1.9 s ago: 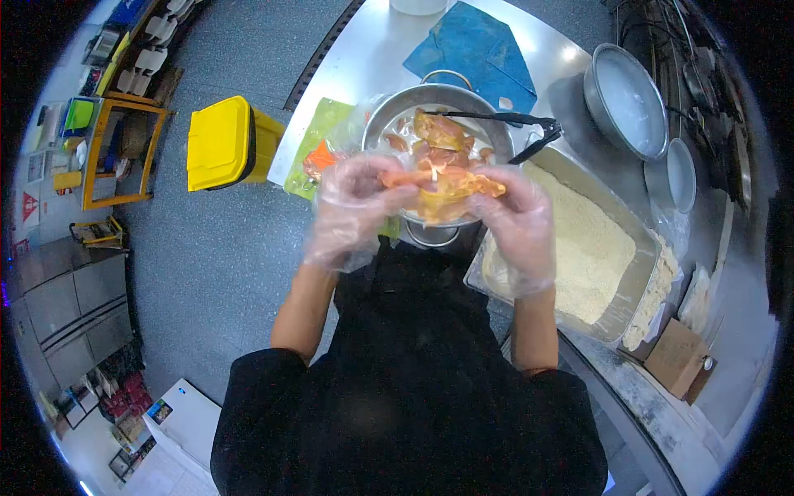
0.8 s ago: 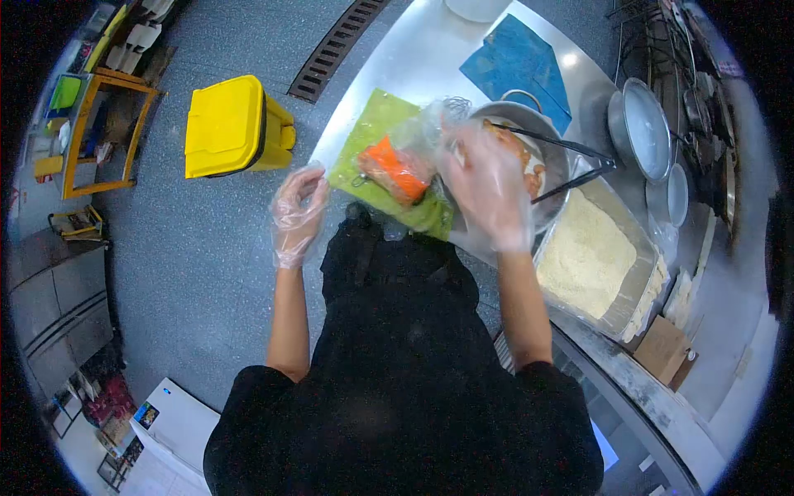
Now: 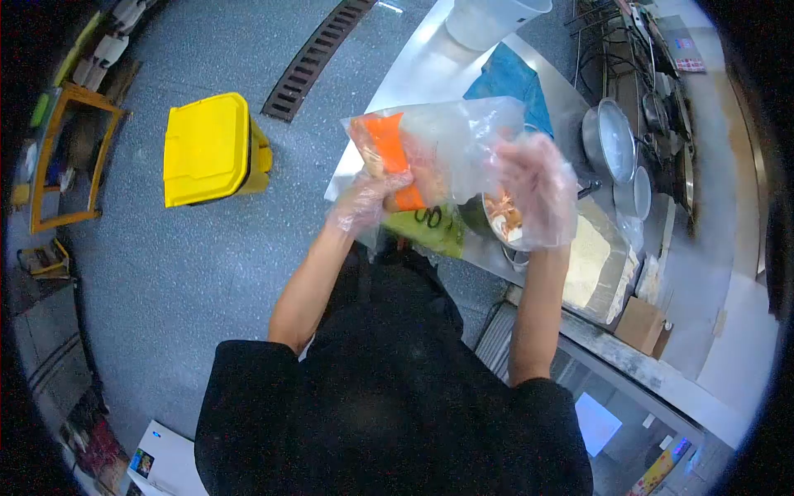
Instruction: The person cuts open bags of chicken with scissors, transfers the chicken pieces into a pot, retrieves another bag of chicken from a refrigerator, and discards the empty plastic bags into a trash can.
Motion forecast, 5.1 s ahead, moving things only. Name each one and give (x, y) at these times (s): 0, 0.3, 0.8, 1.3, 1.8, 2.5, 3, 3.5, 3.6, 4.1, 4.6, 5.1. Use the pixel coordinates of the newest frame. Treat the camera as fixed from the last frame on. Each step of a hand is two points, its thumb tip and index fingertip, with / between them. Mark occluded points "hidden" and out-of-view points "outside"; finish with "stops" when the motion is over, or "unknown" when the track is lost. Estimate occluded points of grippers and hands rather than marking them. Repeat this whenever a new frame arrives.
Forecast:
clear plastic bag with orange print: (434, 151) (475, 179) (497, 200) (439, 179) (434, 182) (434, 182) (434, 182) (434, 182) (434, 182) (426, 187) (425, 166) (459, 175)
raw chicken piece: hidden (461, 192) (553, 205) (573, 207) (554, 213) (565, 220) (549, 227) (545, 222) (549, 215) (533, 199) stops
left hand: (411, 178)/(408, 150) (462, 196)/(451, 152) (466, 209)/(449, 181) (430, 203)/(421, 186) (553, 223)/(544, 202) (565, 212)/(557, 206) (552, 229)/(544, 214) (541, 221)/(534, 205) (535, 215)/(529, 198) (402, 224)/(394, 216) (406, 186)/(399, 152) (447, 184)/(428, 144)
right hand: (514, 153)/(508, 141) (496, 197)/(497, 179) (557, 213)/(558, 193) (580, 218)/(577, 204) (558, 219)/(560, 208) (585, 225)/(573, 213) (563, 234)/(556, 225) (562, 227)/(565, 218) (564, 222)/(570, 216) (442, 166)/(454, 138) (498, 151)/(493, 126) (477, 198)/(484, 174)

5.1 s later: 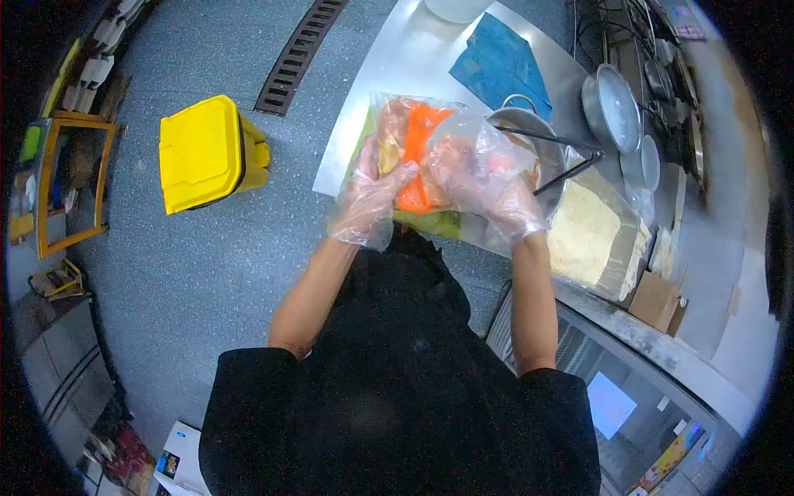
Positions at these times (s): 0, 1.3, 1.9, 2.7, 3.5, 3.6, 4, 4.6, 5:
clear plastic bag with orange print: (440, 155) (456, 187) (452, 178) (423, 181) (410, 148) (407, 147) (383, 154) (378, 145) (420, 154)
raw chicken piece: (437, 167) (455, 195) (470, 185) (463, 189) (556, 185) (560, 185) (558, 178) (551, 175) (544, 177)
left hand: (419, 167)/(399, 126) (460, 200)/(445, 147) (460, 177)/(429, 132) (418, 176)/(396, 148) (404, 165)/(395, 142) (398, 166)/(389, 144) (374, 170)/(362, 147) (362, 160)/(357, 140) (380, 147)/(393, 135)
right hand: (459, 179)/(467, 152) (488, 190)/(476, 176) (480, 185)/(492, 158) (494, 183)/(487, 183) (583, 188)/(572, 165) (584, 188)/(574, 166) (583, 178)/(570, 159) (580, 172)/(566, 158) (559, 165)/(559, 158)

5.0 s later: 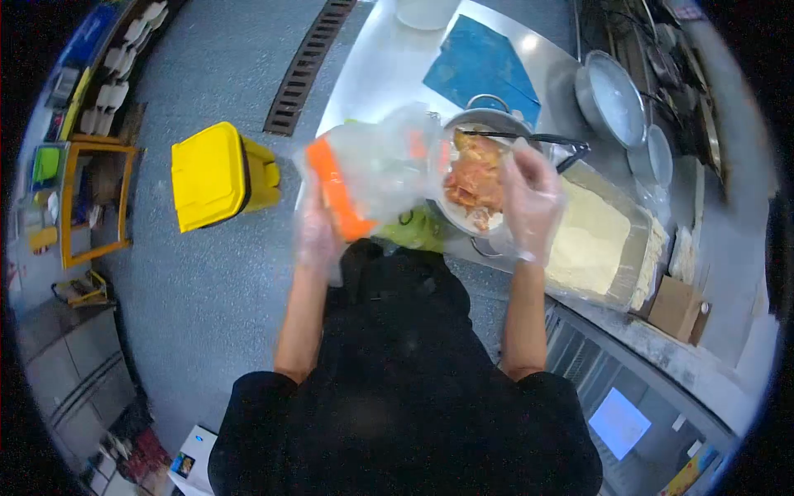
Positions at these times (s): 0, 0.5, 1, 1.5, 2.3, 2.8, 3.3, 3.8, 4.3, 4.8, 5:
clear plastic bag with orange print: (370, 170) (431, 194) (441, 194) (431, 198) (396, 178) (461, 186) (483, 190) (486, 183) (388, 193) (370, 199) (362, 197)
raw chicken piece: hidden hidden (424, 192) (435, 198) (488, 181) (491, 195) (496, 201) (490, 199) (533, 173) (515, 173) (497, 167)
left hand: (313, 170)/(334, 156) (397, 174)/(395, 166) (431, 201)/(419, 171) (429, 207)/(423, 175) (347, 162)/(360, 153) (411, 185)/(413, 163) (446, 208)/(444, 191) (431, 184)/(428, 179) (323, 210)/(333, 182) (309, 221)/(318, 194) (304, 220)/(312, 193)
right hand: (504, 163)/(509, 156) (453, 204)/(455, 179) (451, 198)/(447, 177) (433, 207)/(428, 183) (506, 181)/(507, 170) (513, 182)/(505, 175) (496, 210)/(487, 173) (503, 203)/(498, 182) (541, 184)/(541, 168) (533, 163)/(518, 175) (514, 176)/(517, 172)

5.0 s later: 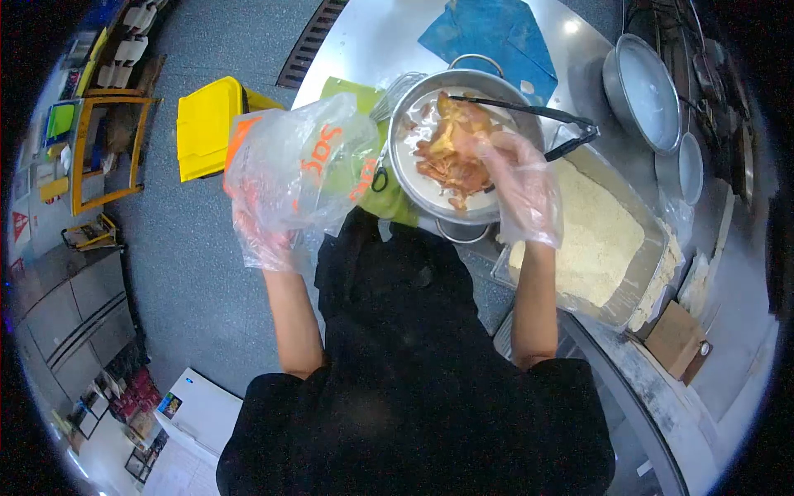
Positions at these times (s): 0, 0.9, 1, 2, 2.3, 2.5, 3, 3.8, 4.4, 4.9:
clear plastic bag with orange print: (304, 161) (217, 92) (218, 101) (207, 121) (237, 130) (241, 143) (239, 142) (239, 149) stops
yellow trash can with hinged lid: (208, 128) (208, 128) (208, 128) (208, 128) (186, 136) (169, 143) (171, 129) stops
clear plastic bottle with blue cap: hidden hidden hidden (212, 98) (212, 98) (212, 98) (244, 119) (229, 109) stops
left hand: (239, 185)/(253, 156) (185, 247)/(196, 252) (190, 259)/(198, 267) (183, 195)/(187, 198) (190, 108)/(182, 112) (199, 109)/(197, 107) (235, 133)/(236, 136) (214, 125)/(216, 129) (218, 141)/(220, 150) (191, 123)/(196, 124)
right hand: (478, 150)/(491, 146) (207, 110)/(225, 89) (213, 114)/(224, 90) (199, 136)/(200, 128) (218, 139)/(221, 135) (224, 140)/(227, 135) (210, 117)/(217, 112) (216, 124)/(225, 120) (199, 134)/(199, 134) (218, 121)/(223, 119)

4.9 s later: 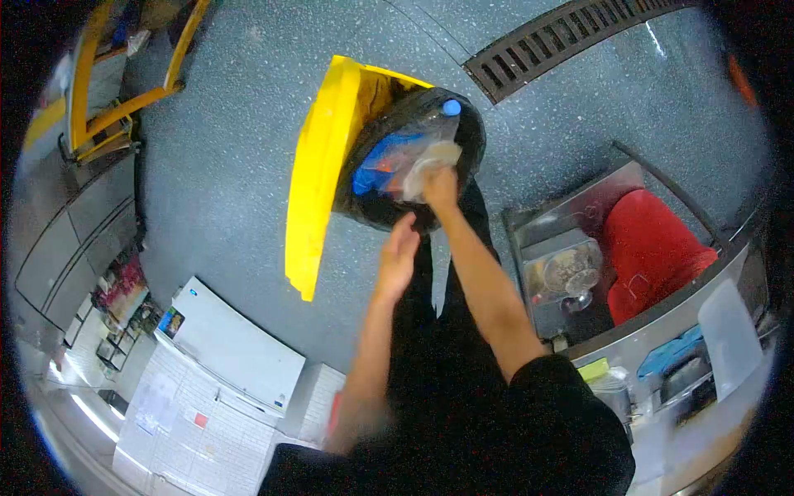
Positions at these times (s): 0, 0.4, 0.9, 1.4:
clear plastic bottle with blue cap: (428, 136) (431, 141) (403, 164) (426, 186)
left hand: (414, 234)/(411, 218) (344, 328)/(344, 322) (332, 352)/(333, 344) (311, 305)/(313, 300)
right hand: (419, 175)/(427, 172) (426, 134)/(440, 119) (414, 206)/(433, 187) (475, 311)/(476, 307)

